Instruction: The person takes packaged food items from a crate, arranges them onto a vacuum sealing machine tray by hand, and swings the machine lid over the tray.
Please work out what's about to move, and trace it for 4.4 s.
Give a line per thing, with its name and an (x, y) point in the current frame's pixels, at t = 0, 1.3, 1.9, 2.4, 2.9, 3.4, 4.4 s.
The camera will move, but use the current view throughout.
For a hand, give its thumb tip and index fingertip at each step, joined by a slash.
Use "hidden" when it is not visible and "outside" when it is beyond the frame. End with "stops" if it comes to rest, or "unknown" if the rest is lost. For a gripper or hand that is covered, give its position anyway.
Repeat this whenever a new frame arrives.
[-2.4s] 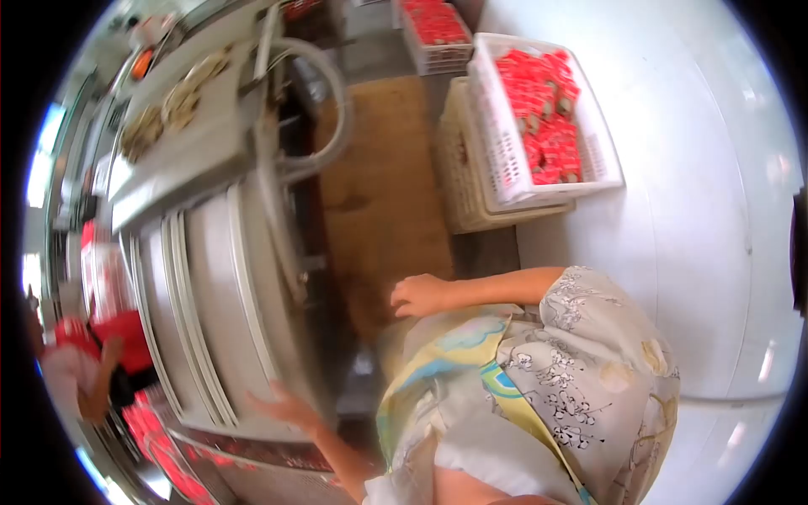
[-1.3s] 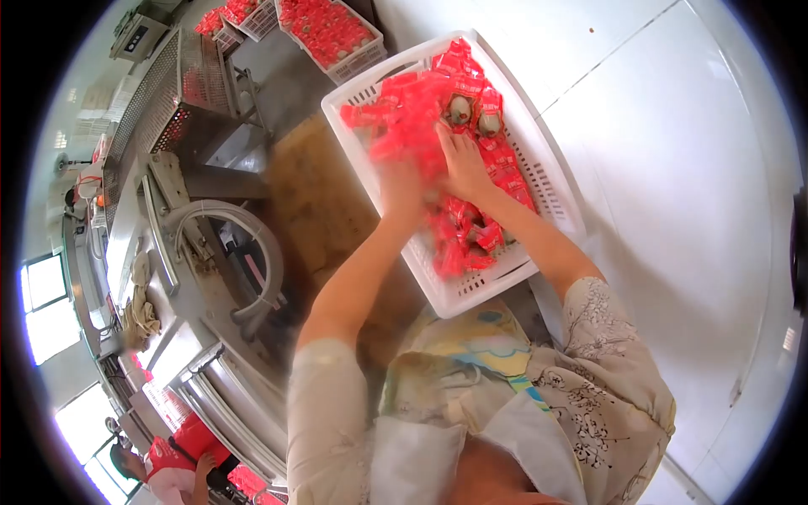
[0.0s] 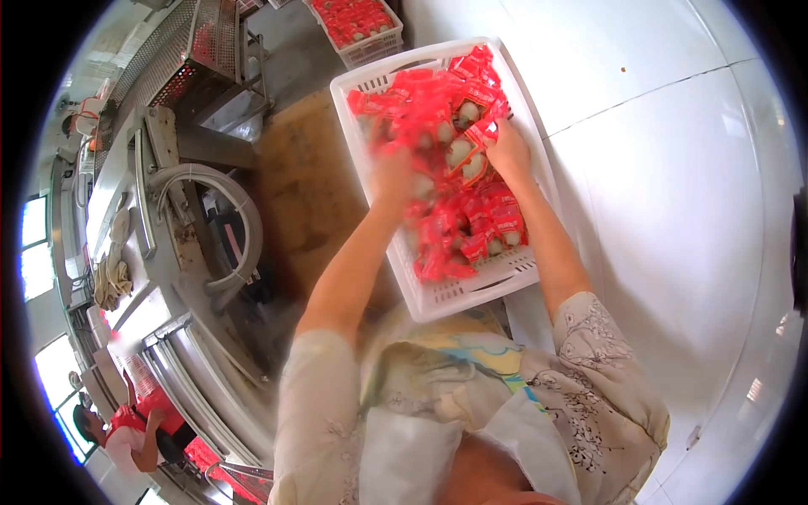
bunch of red egg packets: (436, 136) (201, 396) (210, 415) (203, 402) (203, 398) stops
left hand: (406, 169)/(400, 158) (213, 421)/(205, 419) (211, 426)/(206, 426) (200, 410)/(191, 412) (212, 409)/(205, 415) (222, 420)/(222, 421) (251, 465)/(247, 456)
right hand: (488, 139)/(501, 121) (193, 415)/(187, 416) (196, 416)/(191, 418) (189, 399)/(182, 405) (192, 408)/(187, 409) (166, 384)/(169, 380) (245, 456)/(246, 451)

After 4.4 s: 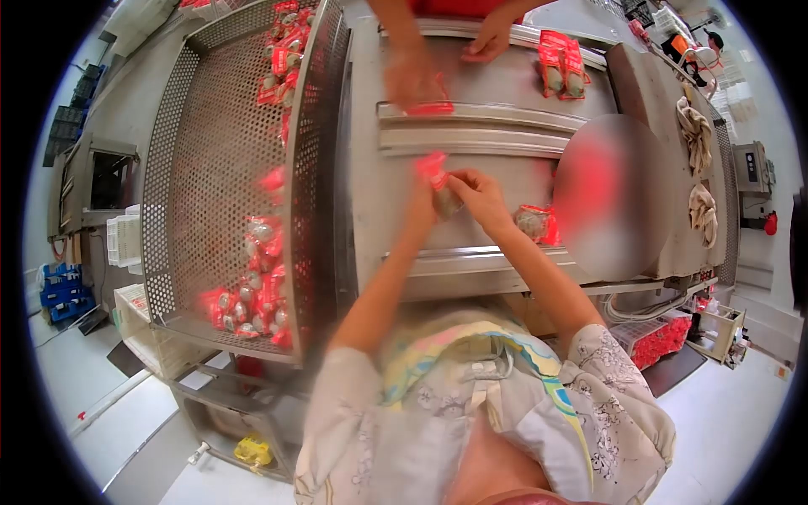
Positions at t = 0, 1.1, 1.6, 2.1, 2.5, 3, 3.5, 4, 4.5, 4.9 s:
red and clear egg packet: (439, 184) (431, 176) (432, 176) (431, 188) (433, 179) (424, 165) (419, 155) stops
red and clear egg packet: hidden hidden hidden hidden hidden hidden hidden (517, 201) (479, 174) (479, 187)
left hand: (423, 173)/(438, 167) (402, 168)/(409, 172) (400, 170)/(409, 173) (398, 183)/(406, 185) (405, 168)/(409, 173) (408, 167)/(396, 164) (442, 172)/(431, 160) (525, 217)/(528, 198) (473, 171)/(476, 181) (461, 181)/(464, 190)
right hand: (451, 177)/(449, 173) (441, 157)/(446, 166) (439, 156)/(443, 165) (427, 165)/(436, 177) (440, 151)/(441, 164) (441, 136)/(446, 133) (471, 168)/(475, 169) (550, 242)/(551, 238) (497, 170)/(491, 171) (493, 168)/(494, 180)

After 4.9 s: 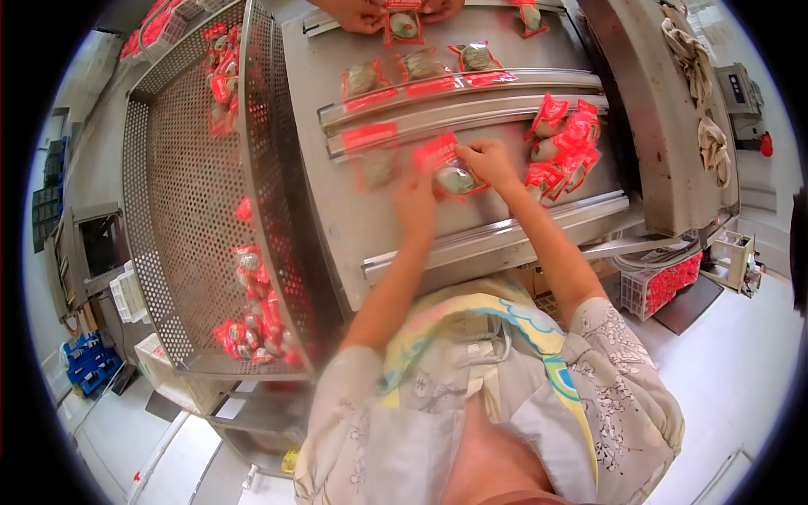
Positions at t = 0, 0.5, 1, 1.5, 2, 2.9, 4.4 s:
red and clear egg packet: (448, 168) (442, 143) (430, 139) stops
red and clear egg packet: hidden hidden hidden (521, 202) (484, 231) (397, 236) (396, 238)
left hand: (426, 169)/(432, 178) (440, 155)/(428, 143) (441, 168)/(443, 151) (503, 204)/(499, 208) (470, 225)/(473, 231) (382, 247)/(375, 242) (493, 210)/(503, 216)
right hand: (457, 147)/(462, 159) (459, 131)/(459, 140) (450, 113)/(463, 104) (524, 191)/(534, 188) (501, 218)/(504, 235) (417, 243)/(429, 236) (516, 240)/(530, 240)

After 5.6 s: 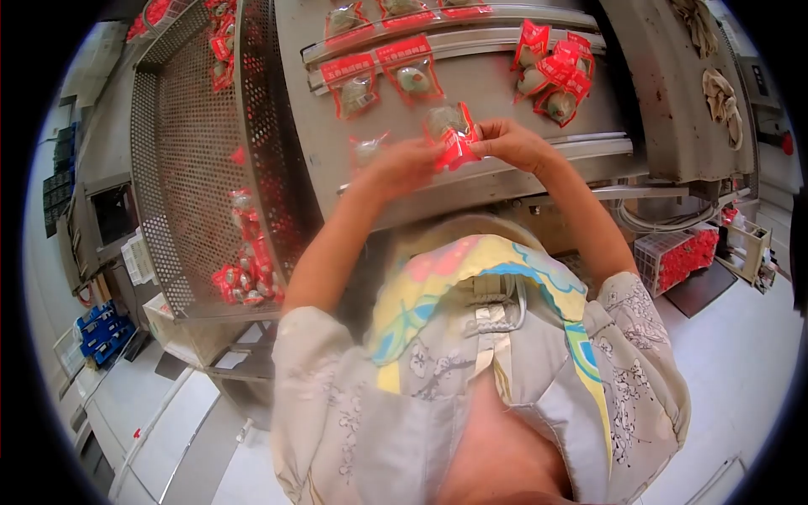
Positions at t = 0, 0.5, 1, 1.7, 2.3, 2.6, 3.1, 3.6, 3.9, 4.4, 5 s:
red and clear egg packet: (451, 134) (431, 128) (432, 129) (435, 145) (429, 150) stops
red and clear egg packet: hidden hidden hidden hidden (528, 49) (530, 46) (487, 59) (478, 85) (478, 72) (470, 57) (473, 59)
left hand: (443, 147)/(447, 145) (422, 155)/(404, 136) (417, 151)/(402, 124) (436, 181)/(439, 173) (505, 72)/(503, 51) (520, 47)/(514, 47) (469, 53)/(468, 56) (451, 82)/(458, 89) (457, 70)/(460, 71) (490, 81)/(488, 54) (420, 36)/(416, 28)
right hand: (470, 149)/(463, 148) (452, 148)/(465, 145) (451, 148)/(466, 147) (460, 146)/(466, 145) (528, 53)/(540, 31) (551, 76)/(562, 41) (499, 40)/(493, 49) (493, 65)/(496, 73) (492, 51)/(495, 64) (487, 33)/(494, 31) (547, 66)/(552, 54)

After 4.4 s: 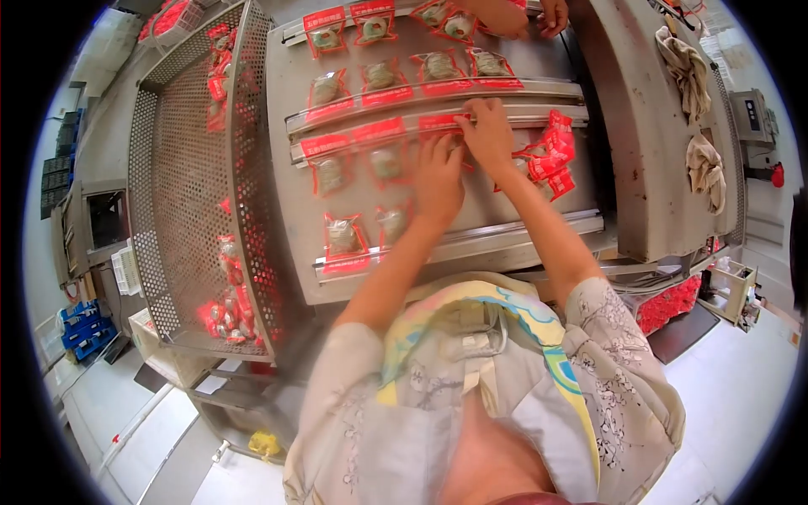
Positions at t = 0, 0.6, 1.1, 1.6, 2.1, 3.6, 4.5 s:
red and clear egg packet: hidden (514, 174) (493, 179) (485, 210) (477, 215) (459, 221) (458, 217)
red and clear egg packet: hidden (550, 206) (550, 206) (550, 206) (550, 206) (550, 206) (540, 228)
left hand: (460, 168)/(459, 141) (394, 120)/(391, 112) (332, 140)/(335, 131) (351, 184)/(325, 167) (397, 194)/(377, 177) (436, 226)/(429, 209) (509, 216)/(508, 228)
right hand: (462, 115)/(470, 113) (516, 157)/(523, 145) (501, 183)/(509, 178) (496, 205)/(506, 205) (485, 214)/(494, 225) (479, 226)/(488, 222) (540, 239)/(541, 240)

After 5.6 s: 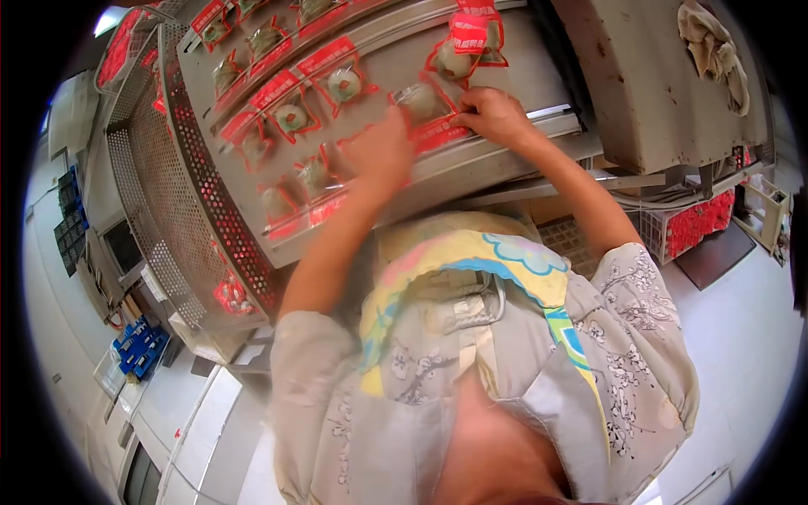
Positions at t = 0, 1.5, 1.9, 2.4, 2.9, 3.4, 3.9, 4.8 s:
red and clear egg packet: (428, 114) (440, 139) stops
red and clear egg packet: (460, 49) (439, 46) (422, 66) (423, 63) (404, 44) (396, 45) stops
left hand: (411, 144)/(393, 122) (417, 49)/(419, 44) (389, 67)/(397, 70) (393, 69)/(395, 71) (425, 70)/(406, 37) (430, 60)/(423, 30) (483, 23)/(473, 13) (449, 32)/(461, 34)
right hand: (454, 121)/(468, 114) (446, 34)/(441, 41) (430, 38)/(441, 45) (430, 39)/(442, 42) (427, 30)/(434, 32) outside (504, 27)/(501, 28) (492, 16)/(499, 31)

